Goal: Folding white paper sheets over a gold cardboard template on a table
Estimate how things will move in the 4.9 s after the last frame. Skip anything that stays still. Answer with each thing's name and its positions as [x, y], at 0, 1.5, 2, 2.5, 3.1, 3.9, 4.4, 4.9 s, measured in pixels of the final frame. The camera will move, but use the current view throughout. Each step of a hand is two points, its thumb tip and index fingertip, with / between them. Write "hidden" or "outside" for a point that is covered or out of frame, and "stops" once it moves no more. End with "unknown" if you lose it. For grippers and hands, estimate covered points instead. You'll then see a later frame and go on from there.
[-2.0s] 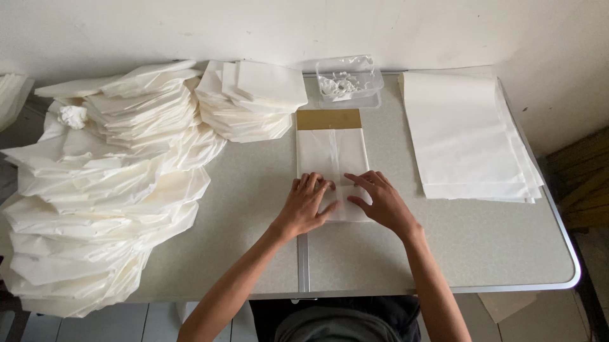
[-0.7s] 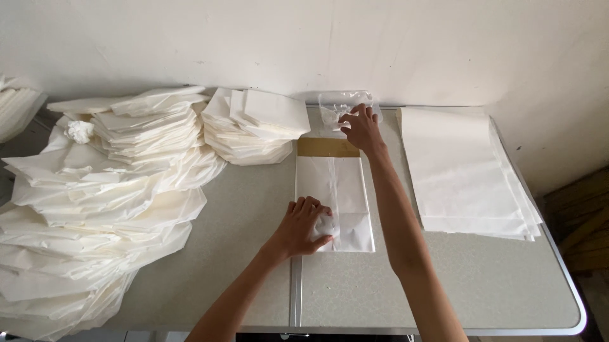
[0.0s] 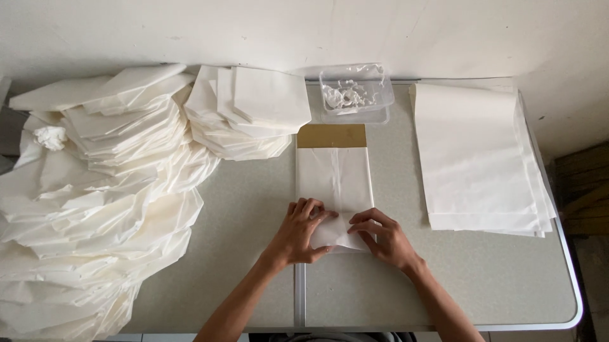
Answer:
left hand: [332, 251]/[333, 218] [342, 236]/[338, 226] [353, 263]/[336, 221] [325, 251]/[314, 216] [322, 239]/[314, 219] [329, 204]/[327, 201] [339, 204]/[339, 193] [350, 197]/[350, 198]
right hand: [358, 232]/[349, 230] [374, 223]/[362, 221] [362, 224]/[348, 203] [362, 234]/[362, 197] [353, 247]/[346, 199] [346, 212]/[353, 155] [361, 226]/[368, 173] [360, 225]/[366, 175]

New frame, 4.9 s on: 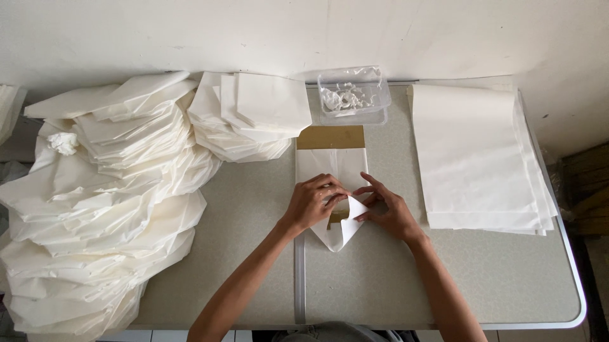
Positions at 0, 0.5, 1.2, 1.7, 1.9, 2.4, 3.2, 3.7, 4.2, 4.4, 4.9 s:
left hand: [346, 194]/[346, 195] [332, 190]/[334, 178] [314, 206]/[310, 207] [312, 210]/[307, 210] [312, 209]/[308, 209] [325, 194]/[321, 179] [338, 184]/[332, 179] [337, 180]/[332, 181] stops
right hand: [357, 221]/[362, 173] [357, 213]/[361, 176] [358, 205]/[365, 174] [365, 213]/[365, 178] [363, 212]/[362, 180] [348, 192]/[351, 160] [343, 175]/[350, 152] [343, 183]/[344, 162] [337, 185]/[341, 172] stops

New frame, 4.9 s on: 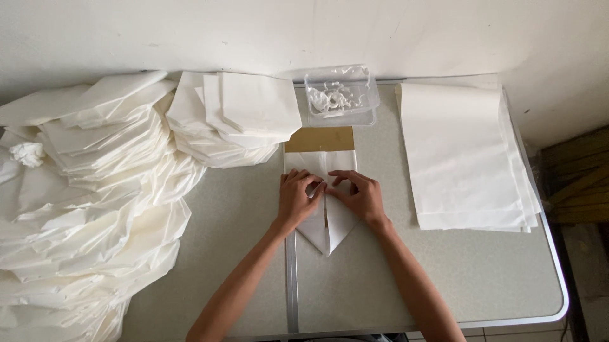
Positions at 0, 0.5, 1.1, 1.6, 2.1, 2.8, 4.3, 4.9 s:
right hand: [328, 190]/[330, 174] [328, 189]/[330, 172] [330, 187]/[332, 173] [330, 186]/[330, 178] [331, 185]/[331, 181] [330, 188]/[330, 174] [330, 185]/[322, 180] [340, 204]/[336, 169]

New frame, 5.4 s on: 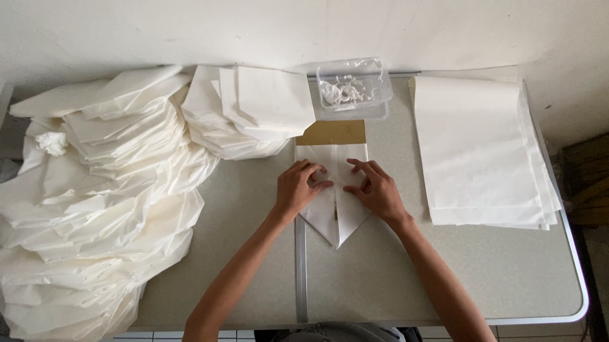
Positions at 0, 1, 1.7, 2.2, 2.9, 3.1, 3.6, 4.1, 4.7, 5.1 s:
left hand: [333, 184]/[324, 172] [306, 221]/[305, 209] [302, 218]/[296, 215] [299, 216]/[296, 214] [311, 209]/[310, 190] [323, 196]/[325, 173] [332, 183]/[326, 166] stops
right hand: [346, 188]/[349, 161] [370, 217]/[366, 181] [372, 212]/[357, 181] [375, 211]/[366, 175] [362, 218]/[363, 175] [349, 207]/[359, 158] [337, 185]/[354, 147] [348, 197]/[358, 151] [332, 248]/[342, 192] [338, 224]/[348, 172]

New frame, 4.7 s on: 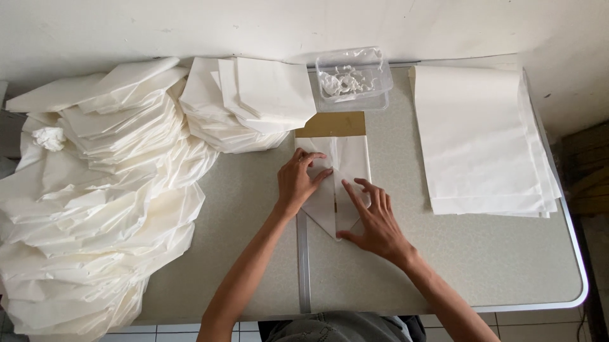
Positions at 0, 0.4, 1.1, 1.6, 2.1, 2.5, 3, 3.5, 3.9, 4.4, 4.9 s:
small stack of folded white paper bags: [247, 103] [247, 103] [247, 103] [247, 103] [247, 103] [247, 103] [247, 103] [247, 103] [247, 101] [235, 102] [222, 101]
left hand: [333, 172]/[324, 158] [333, 172]/[323, 159] [335, 164]/[330, 162] [328, 162]/[334, 152] [319, 185]/[324, 163] [320, 178]/[324, 171] [319, 179]/[323, 172] [321, 179]/[322, 173] stops
right hand: [334, 238]/[343, 182] [340, 215]/[350, 163] [338, 171]/[339, 150] [341, 177]/[341, 152] [347, 186]/[343, 155] [345, 180]/[347, 151] [345, 179]/[345, 152] [339, 163]/[340, 134] [287, 132]/[273, 88] [257, 101]/[218, 74] [205, 142]/[182, 80]

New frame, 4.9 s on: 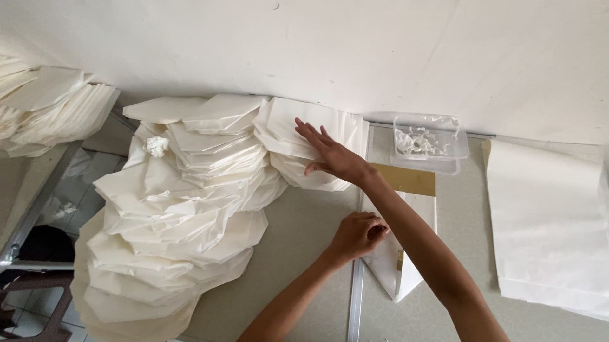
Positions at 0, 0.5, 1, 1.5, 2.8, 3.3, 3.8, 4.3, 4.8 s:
left hand: [386, 232]/[385, 227] [387, 232]/[387, 226] [388, 231]/[389, 227] [389, 229]/[389, 222] [391, 229]/[395, 218] [400, 238]/[407, 229] [393, 239]/[403, 218] [394, 239]/[401, 221] [394, 241]/[392, 233]
right hand: [300, 178]/[293, 122] [395, 151]/[403, 127] [413, 168]/[418, 144] [410, 244]/[405, 231] [419, 240]/[403, 231] [433, 239]/[412, 237] [420, 238]/[421, 218] [421, 247]/[427, 213] [420, 248]/[423, 220]

